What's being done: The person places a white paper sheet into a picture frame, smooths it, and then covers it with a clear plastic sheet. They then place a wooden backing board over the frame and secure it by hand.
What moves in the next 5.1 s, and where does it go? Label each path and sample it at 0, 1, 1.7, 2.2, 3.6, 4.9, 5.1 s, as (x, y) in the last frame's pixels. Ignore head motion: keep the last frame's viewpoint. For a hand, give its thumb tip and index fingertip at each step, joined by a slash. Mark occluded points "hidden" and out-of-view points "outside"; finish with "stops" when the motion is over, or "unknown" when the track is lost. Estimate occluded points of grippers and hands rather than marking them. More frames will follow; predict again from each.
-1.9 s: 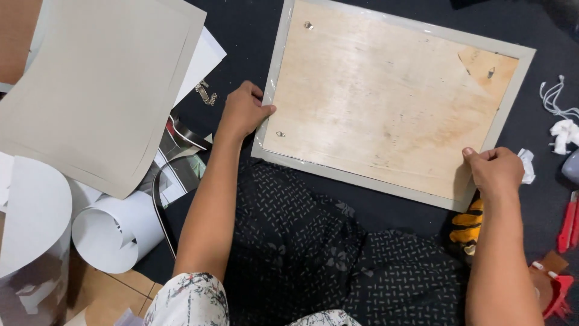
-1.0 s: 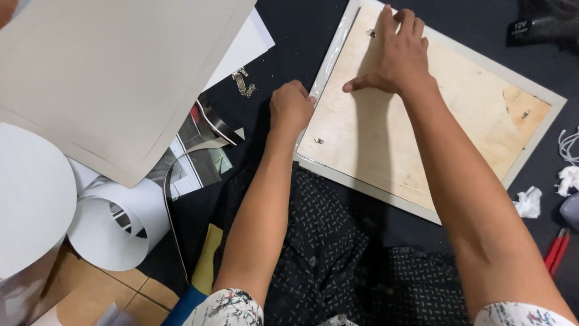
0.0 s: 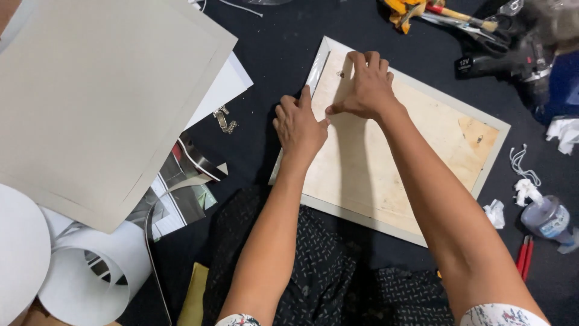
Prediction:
left hand: (327, 121)/(307, 90) (327, 107)/(321, 82) (326, 110)/(320, 83) (325, 111)/(321, 84) (309, 84)/(302, 78) (316, 82)/(308, 84) (320, 87)/(308, 81)
right hand: (326, 114)/(349, 59) (360, 56)/(358, 52) (362, 58)/(360, 54) (363, 59)/(361, 54) (330, 89)/(350, 57) (327, 90)/(348, 60) (327, 91)/(345, 60)

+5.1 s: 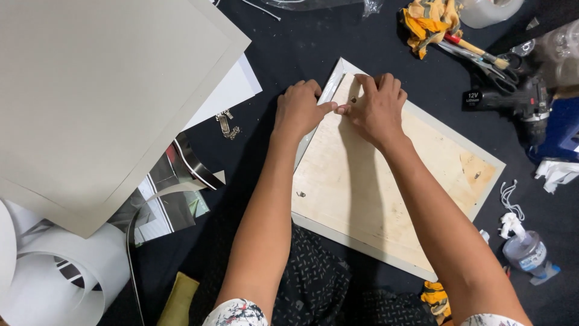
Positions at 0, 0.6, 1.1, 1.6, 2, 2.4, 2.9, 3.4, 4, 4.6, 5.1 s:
wooden backing board: (392, 174) (393, 173) (391, 172) (392, 172) (393, 170) (393, 175) (394, 177) (396, 177) (392, 176) (395, 172) (403, 166)
light gray picture frame: (390, 173) (391, 173) (389, 172) (389, 172) (390, 171) (389, 176) (389, 178) (392, 178) (391, 177) (393, 174) (405, 167)
left hand: (331, 103)/(319, 94) (330, 105)/(319, 95) (330, 105)/(317, 95) (354, 120)/(354, 77) (357, 119)/(360, 90) (371, 127)/(365, 95) (388, 140)/(378, 101) (385, 142)/(371, 101) (343, 84)/(326, 79) (349, 86)/(327, 77) (294, 218)/(281, 157)
right hand: (338, 107)/(359, 78) (337, 112)/(358, 81) (358, 107)/(372, 91) (367, 103)/(374, 90) (370, 99)/(378, 93) (387, 101)/(387, 95) (405, 111)/(416, 100) (388, 109)/(410, 100) (359, 98)/(377, 85) (359, 99)/(376, 84) (365, 89)/(382, 83)

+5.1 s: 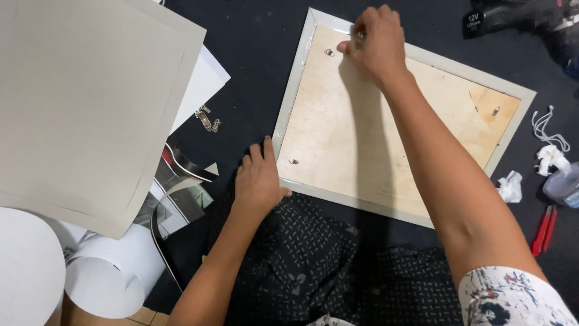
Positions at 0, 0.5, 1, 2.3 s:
left hand: (291, 194)/(266, 138) (282, 190)/(277, 134) (284, 172)/(261, 136) (301, 135)/(272, 108)
right hand: (339, 44)/(357, 33) (322, 66)/(354, 39) (324, 66)/(358, 38) (327, 88)/(331, 46)

